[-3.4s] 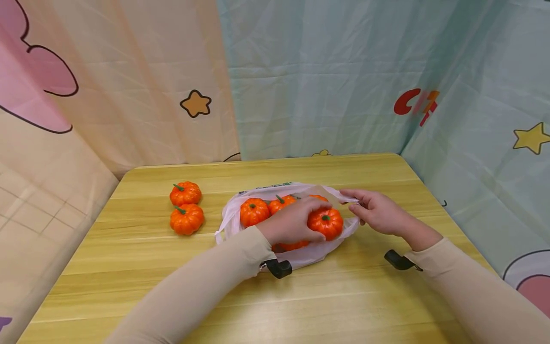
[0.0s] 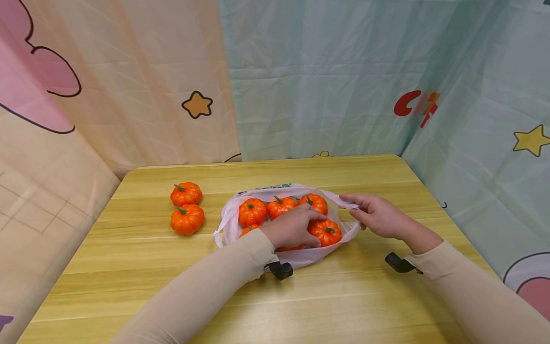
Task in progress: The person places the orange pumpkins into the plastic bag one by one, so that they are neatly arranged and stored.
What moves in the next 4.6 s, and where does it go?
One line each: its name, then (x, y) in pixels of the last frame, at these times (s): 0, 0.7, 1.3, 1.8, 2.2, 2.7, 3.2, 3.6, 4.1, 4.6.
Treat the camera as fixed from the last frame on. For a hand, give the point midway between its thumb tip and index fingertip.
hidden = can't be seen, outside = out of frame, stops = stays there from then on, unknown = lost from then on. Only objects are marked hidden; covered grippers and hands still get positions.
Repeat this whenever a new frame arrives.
left hand: (324, 232) (320, 229) (287, 208) (238, 199) (209, 203) (187, 210) (188, 217) stops

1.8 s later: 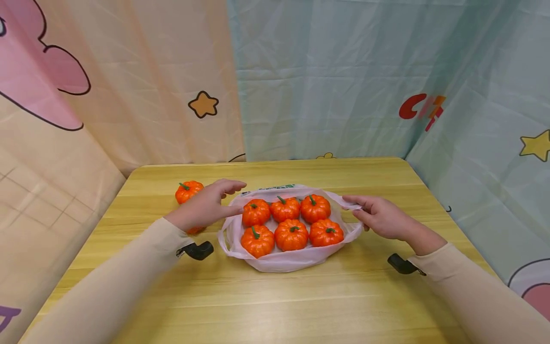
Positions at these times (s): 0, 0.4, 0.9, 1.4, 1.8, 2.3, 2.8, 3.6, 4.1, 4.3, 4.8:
small orange pumpkin: (194, 227) (194, 227) (194, 227) (192, 217) (192, 216) (192, 217) (191, 217) (191, 218) (193, 218) (196, 212) (213, 209)
left hand: (242, 198) (213, 202) (192, 209) (192, 215) (193, 216) (192, 217) (191, 217) (192, 218) (194, 216) (197, 212) (214, 209)

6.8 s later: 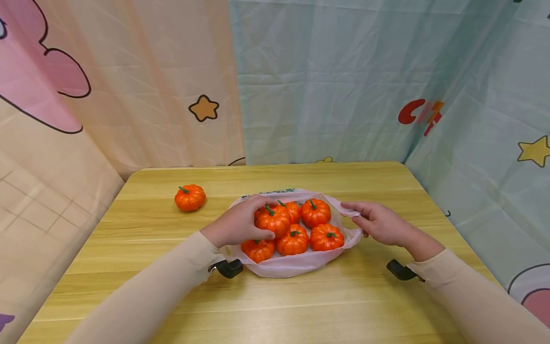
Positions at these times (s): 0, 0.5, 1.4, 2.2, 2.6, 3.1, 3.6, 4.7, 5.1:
left hand: (275, 221) (275, 219) (272, 213) (262, 205) (226, 190) (188, 188) (185, 190) (187, 196) (187, 196)

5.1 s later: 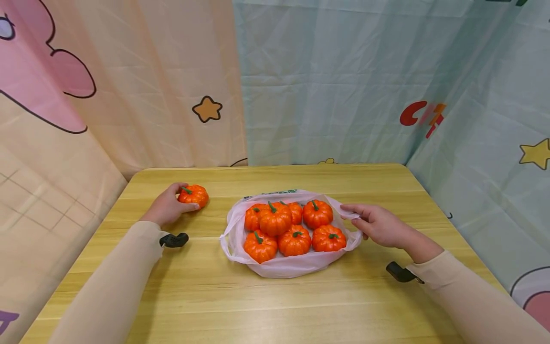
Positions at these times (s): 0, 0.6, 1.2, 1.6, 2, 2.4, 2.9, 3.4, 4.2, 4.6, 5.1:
small orange pumpkin: (193, 197) (193, 197) (193, 197) (194, 196) (198, 188) (209, 181) (226, 173) (261, 177) (304, 200) (312, 209) (317, 216)
left hand: (190, 196) (190, 196) (189, 196) (191, 195) (195, 187) (205, 178) (223, 171) (259, 175) (303, 199) (312, 209) (314, 218)

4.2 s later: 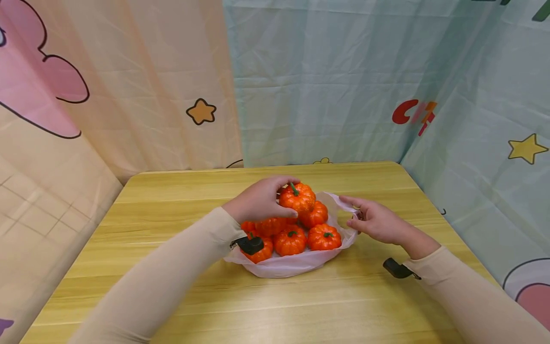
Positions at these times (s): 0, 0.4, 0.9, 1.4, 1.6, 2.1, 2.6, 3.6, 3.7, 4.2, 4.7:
small orange pumpkin: (297, 199) (305, 208) (310, 215) (310, 216) (310, 216) (310, 216) stops
left hand: (298, 199) (306, 209) (309, 217) (308, 218) (307, 218) (308, 218) (308, 218) (309, 211) (308, 209) (292, 195) (273, 190)

